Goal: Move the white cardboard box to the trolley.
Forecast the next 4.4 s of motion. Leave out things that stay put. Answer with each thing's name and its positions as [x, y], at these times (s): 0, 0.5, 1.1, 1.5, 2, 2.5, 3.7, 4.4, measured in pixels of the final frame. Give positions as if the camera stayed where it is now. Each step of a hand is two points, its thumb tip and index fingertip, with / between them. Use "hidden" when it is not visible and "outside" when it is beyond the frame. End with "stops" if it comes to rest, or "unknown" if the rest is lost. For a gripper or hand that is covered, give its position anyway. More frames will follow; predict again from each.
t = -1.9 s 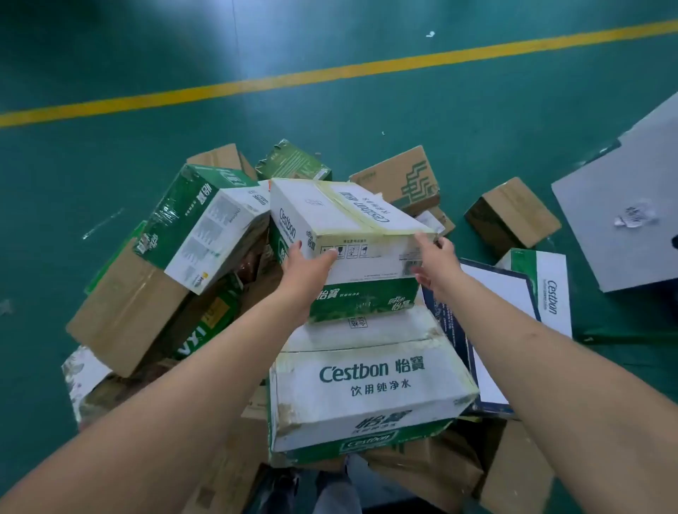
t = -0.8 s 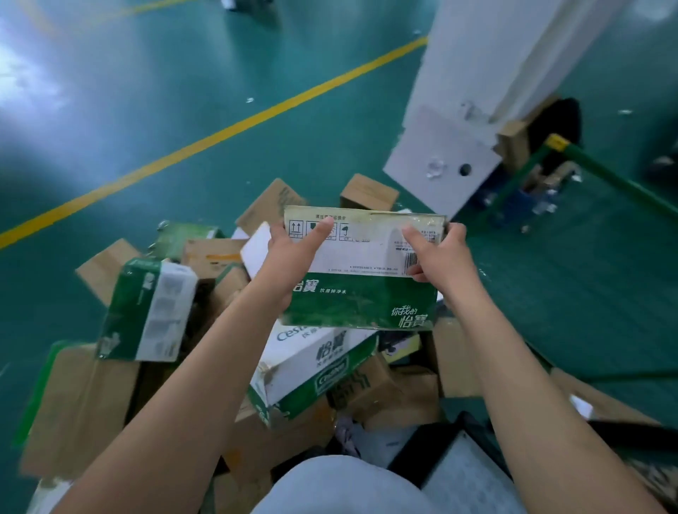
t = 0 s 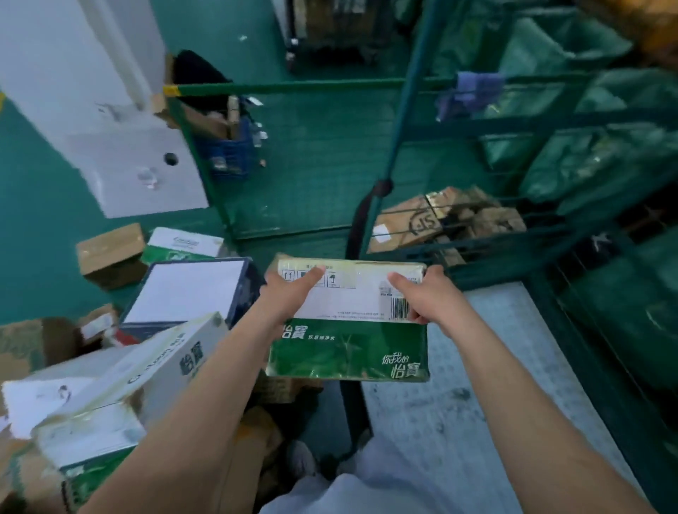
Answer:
white and green Cestbon box with yellowed tape: [347, 318] [427, 364] [462, 353] [476, 336] [488, 335] [507, 324] [515, 312] [515, 312]
left hand: [324, 262]/[272, 271] [470, 279]/[418, 276] [506, 284]/[482, 286] [503, 275]/[490, 280] [486, 291]/[490, 290] [500, 295]/[495, 289] [499, 290]/[493, 290] [370, 325]/[376, 326]
right hand: [390, 274]/[424, 279] [562, 333]/[550, 364] [581, 352]/[561, 358] [555, 333]/[546, 331] [511, 349]/[518, 347] [517, 331]/[519, 341] [518, 304]/[512, 306] [402, 331]/[401, 334]

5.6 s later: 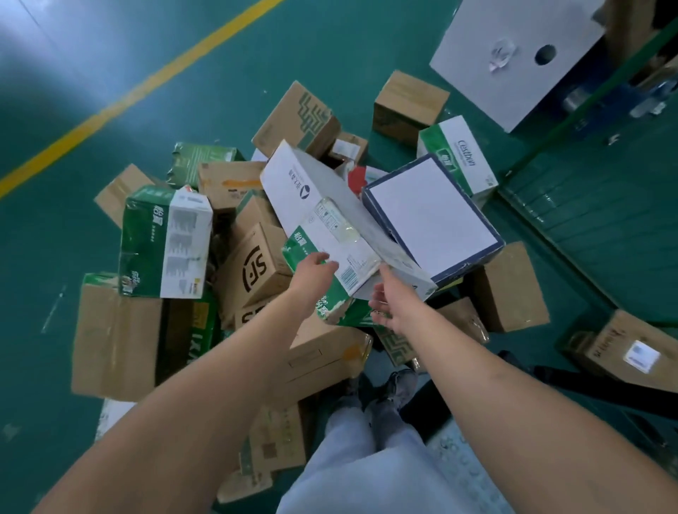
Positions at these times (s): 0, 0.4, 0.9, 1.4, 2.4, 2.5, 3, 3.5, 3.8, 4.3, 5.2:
white and green Cestbon box with scuffed edges: [353, 270] [352, 267] [360, 275] [396, 316] outside outside outside outside outside outside outside
left hand: [334, 261]/[327, 254] [328, 232]/[311, 221] [356, 216]/[334, 215] [391, 253]/[364, 255] outside outside outside outside outside outside outside
right hand: [382, 270]/[372, 291] [381, 266]/[379, 275] [410, 293]/[391, 299] [476, 333]/[449, 339] outside outside outside outside outside outside outside

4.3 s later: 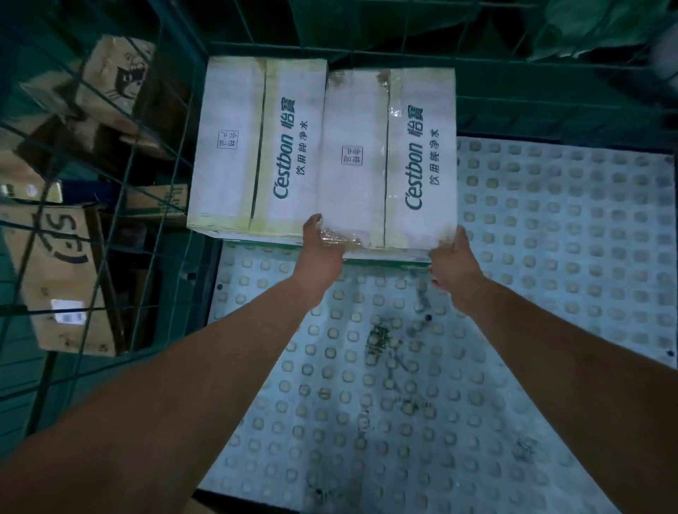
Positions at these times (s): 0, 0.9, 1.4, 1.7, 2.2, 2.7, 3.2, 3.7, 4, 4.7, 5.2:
left hand: [341, 252]/[323, 220] [303, 323]/[305, 298] unknown
right hand: [435, 256]/[451, 229] [367, 336]/[388, 296] unknown

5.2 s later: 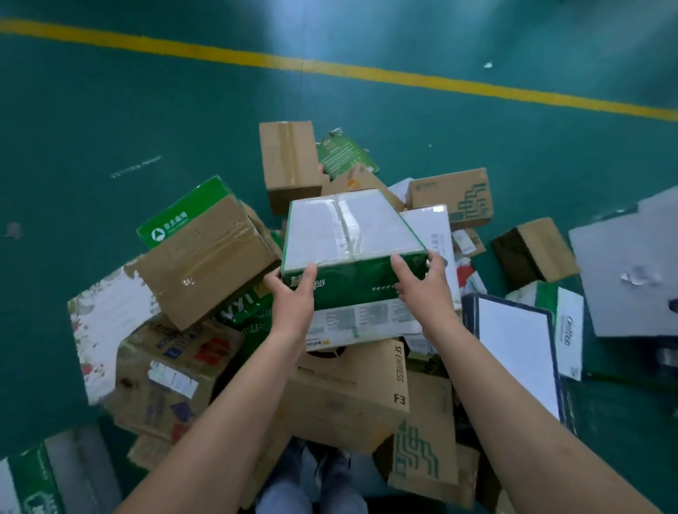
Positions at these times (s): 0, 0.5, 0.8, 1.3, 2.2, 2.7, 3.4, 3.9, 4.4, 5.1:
white and green Cestbon box with plain white face: [353, 265] [489, 378] outside outside outside outside outside outside outside outside
left hand: [313, 264]/[291, 270] [542, 316]/[458, 265] outside/[664, 451] outside outside outside outside outside outside outside
right hand: [393, 255]/[420, 245] [650, 429]/outside outside outside unknown

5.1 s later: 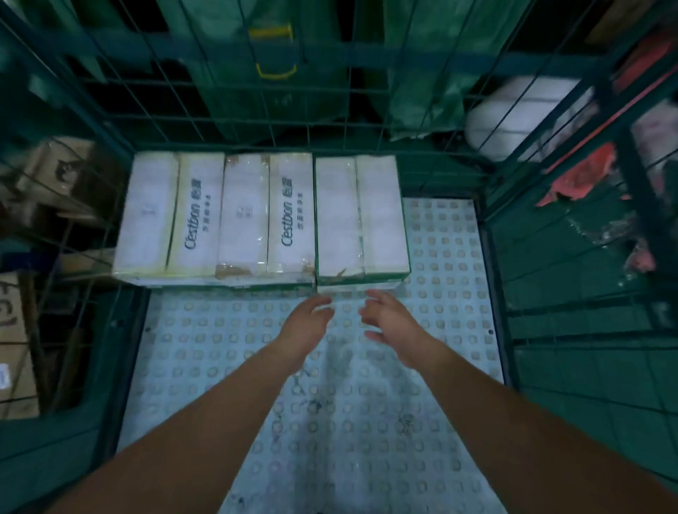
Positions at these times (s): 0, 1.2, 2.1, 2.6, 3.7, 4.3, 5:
left hand: [331, 306]/[333, 297] outside unknown
right hand: [360, 310]/[365, 292] outside unknown

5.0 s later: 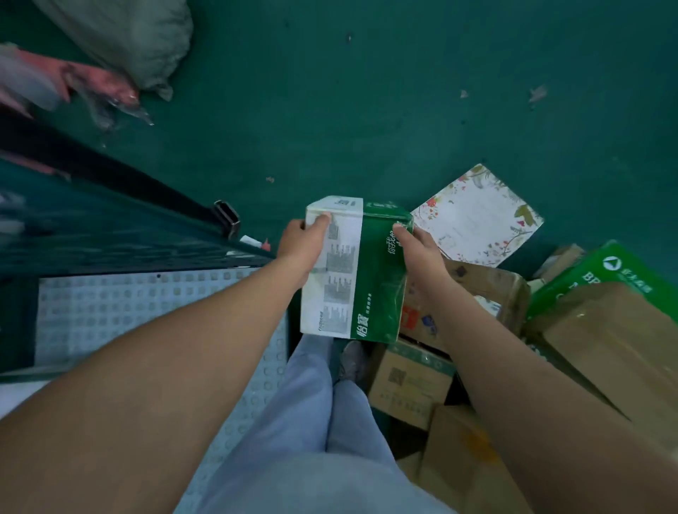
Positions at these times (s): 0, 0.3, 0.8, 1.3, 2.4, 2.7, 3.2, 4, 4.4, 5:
white and green Cestbon box with clear tape: [356, 270] [344, 355] outside outside outside outside outside outside outside outside
left hand: [325, 214]/[324, 230] [303, 309]/[294, 296] [99, 495]/[122, 468] outside outside [20, 359]/[8, 346] [81, 357]/[83, 359] [65, 367]/[59, 375] [60, 393]/[59, 399] outside
right hand: [399, 225]/[412, 227] [386, 300]/[412, 288] [164, 456]/[210, 415] outside/[22, 501] [3, 360]/[13, 361] [2, 334]/[42, 346] [63, 323]/[88, 315] [39, 345]/[62, 316] [53, 372]/[76, 353] outside

